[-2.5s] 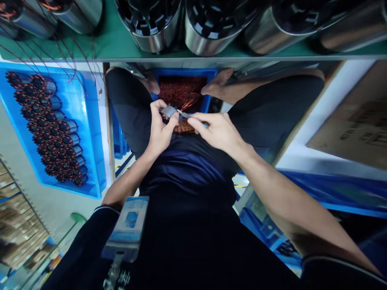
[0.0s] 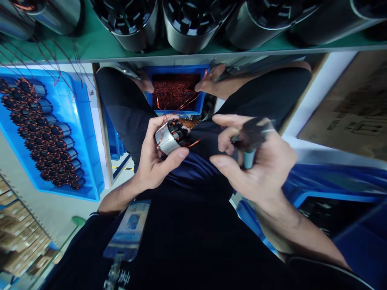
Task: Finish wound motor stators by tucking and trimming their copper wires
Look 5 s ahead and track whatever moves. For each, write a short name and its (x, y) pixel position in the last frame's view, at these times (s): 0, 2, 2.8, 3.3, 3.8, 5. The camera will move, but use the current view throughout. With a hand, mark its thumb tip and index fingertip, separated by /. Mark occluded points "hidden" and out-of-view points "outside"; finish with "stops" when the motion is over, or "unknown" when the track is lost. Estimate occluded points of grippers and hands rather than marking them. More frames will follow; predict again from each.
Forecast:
teal-handled wire cutters: hidden hidden (209, 166) (202, 160) (199, 157) (202, 136)
copper-wound steel stator: (172, 137) (173, 141) (171, 148) (168, 149) (170, 149) (60, 123)
left hand: (186, 156)/(177, 120) (177, 153)/(175, 125) (180, 171)/(172, 132) (164, 156)/(169, 138) (168, 155)/(171, 138) (69, 130)/(64, 133)

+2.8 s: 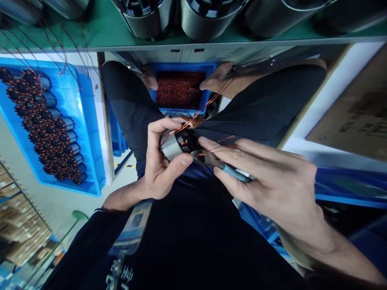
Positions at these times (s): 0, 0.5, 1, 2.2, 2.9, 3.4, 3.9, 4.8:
teal-handled wire cutters: (216, 163) (209, 157) (205, 154) (208, 133) (192, 135) (197, 141) hidden (263, 153)
copper-wound steel stator: (177, 143) (174, 144) (176, 144) (60, 117) hidden hidden (55, 111) (55, 111)
copper-wound steel stator: hidden hidden hidden outside outside outside (159, 150) (157, 137)
left hand: (186, 167)/(179, 126) (170, 151)/(176, 132) (174, 150)/(177, 133) (73, 123)/(68, 126) (10, 76)/outside outside (187, 168)/(131, 98) (181, 161)/(160, 134)
right hand: (214, 160)/(196, 143) (209, 154)/(191, 128) (202, 151)/(184, 137) (186, 146)/(182, 134) (177, 147)/(177, 136) (184, 147)/(180, 139) (196, 131)/(194, 125) (175, 150)/(176, 150)

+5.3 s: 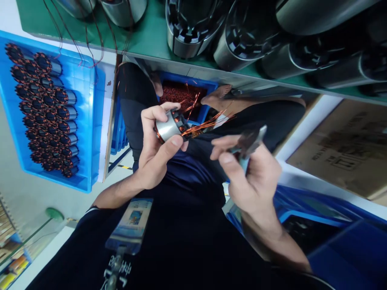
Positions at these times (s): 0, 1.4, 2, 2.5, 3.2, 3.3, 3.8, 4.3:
teal-handled wire cutters: (247, 150) (192, 123) (189, 103) (218, 144) (214, 158) (213, 159) (211, 149) (213, 158)
copper-wound steel stator: (171, 127) (174, 113) (170, 108) (188, 139) (186, 143) (187, 143) (188, 140) (191, 145)
left hand: (185, 141)/(168, 124) (181, 118)/(173, 108) (176, 110)/(169, 104) (179, 147)/(195, 118) (185, 157)/(195, 123) (190, 159)/(200, 126) (179, 139)/(189, 127) (192, 149)/(191, 135)
right hand: (213, 153)/(209, 143) (185, 126)/(184, 133) (177, 107)/(182, 115) (190, 157)/(191, 153) (212, 161)/(197, 138) (213, 162)/(197, 140) (207, 153)/(196, 132) (209, 155)/(199, 139)

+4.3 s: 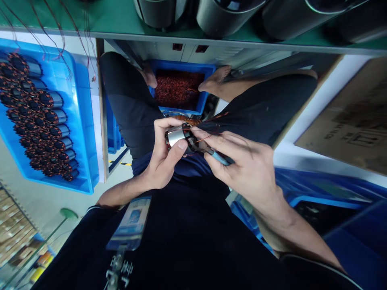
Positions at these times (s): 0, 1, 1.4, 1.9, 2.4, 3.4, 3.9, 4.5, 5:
teal-handled wire cutters: (209, 151) (208, 152) (204, 143) (220, 133) (181, 122) (185, 131) (191, 134) hidden (260, 117)
copper-wound steel stator: (181, 139) (183, 147) (179, 141) (178, 138) (137, 134) hidden hidden (43, 81) (43, 81)
copper-wound steel stator: outside outside outside outside outside outside outside (169, 134) (169, 128)
left hand: (184, 143)/(182, 127) (179, 148)/(184, 139) (173, 133)/(175, 132) (193, 187)/(159, 137) (152, 155)/(137, 144) (6, 49)/outside unknown
right hand: (205, 147)/(191, 131) (205, 153)/(189, 142) (198, 144)/(185, 126) (182, 158)/(179, 152) (169, 145)/(164, 142) (172, 136)/(176, 135) (178, 142)/(183, 140) (183, 131)/(192, 129) (182, 128)/(181, 138)

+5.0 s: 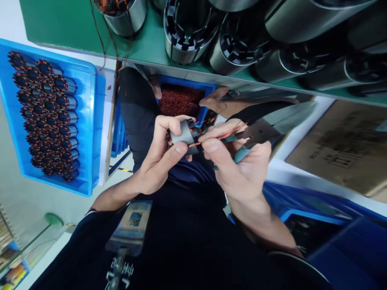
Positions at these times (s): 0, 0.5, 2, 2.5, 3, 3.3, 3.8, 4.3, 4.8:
teal-handled wire cutters: (257, 135) (207, 156) (188, 112) (207, 145) (237, 137) (261, 141) (238, 148) (218, 163) (214, 154)
copper-wound steel stator: (183, 137) (172, 124) hidden (184, 138) (188, 137) (188, 140) (181, 134) (189, 139) (189, 142)
left hand: (183, 150)/(180, 139) (176, 141)/(164, 129) unknown
right hand: (196, 138)/(194, 145) (200, 160)/(189, 149) (177, 109)/(182, 118) (181, 160)/(195, 153) (186, 147)/(196, 136) (205, 141)/(208, 146) (221, 157)/(219, 141) (215, 162)/(199, 141) (209, 158)/(195, 133)

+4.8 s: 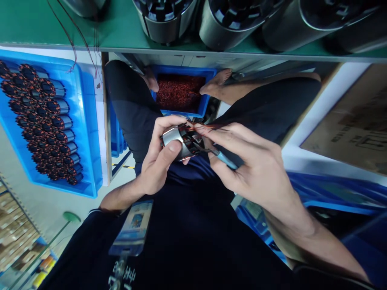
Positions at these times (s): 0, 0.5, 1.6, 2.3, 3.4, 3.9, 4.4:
teal-handled wire cutters: (214, 151) (215, 153) (210, 147) (215, 157) (181, 144) (180, 146) (293, 150)
copper-wound steel stator: (180, 142) (183, 145) (185, 144) (178, 154) (60, 82) stops
copper-wound steel stator: (86, 6) (86, 6) (86, 6) (86, 6) (86, 6) outside (160, 131)
left hand: (176, 150)/(183, 123) (181, 153)/(189, 129) (177, 138)/(181, 130) (189, 181)/(169, 162) (49, 87)/(27, 80) outside (175, 152)/(167, 116)
right hand: (210, 154)/(190, 129) (204, 153)/(190, 139) (204, 147)/(190, 125) (177, 178)/(187, 172) (166, 153)/(166, 140) (169, 152)/(166, 148) (193, 139)/(195, 121)

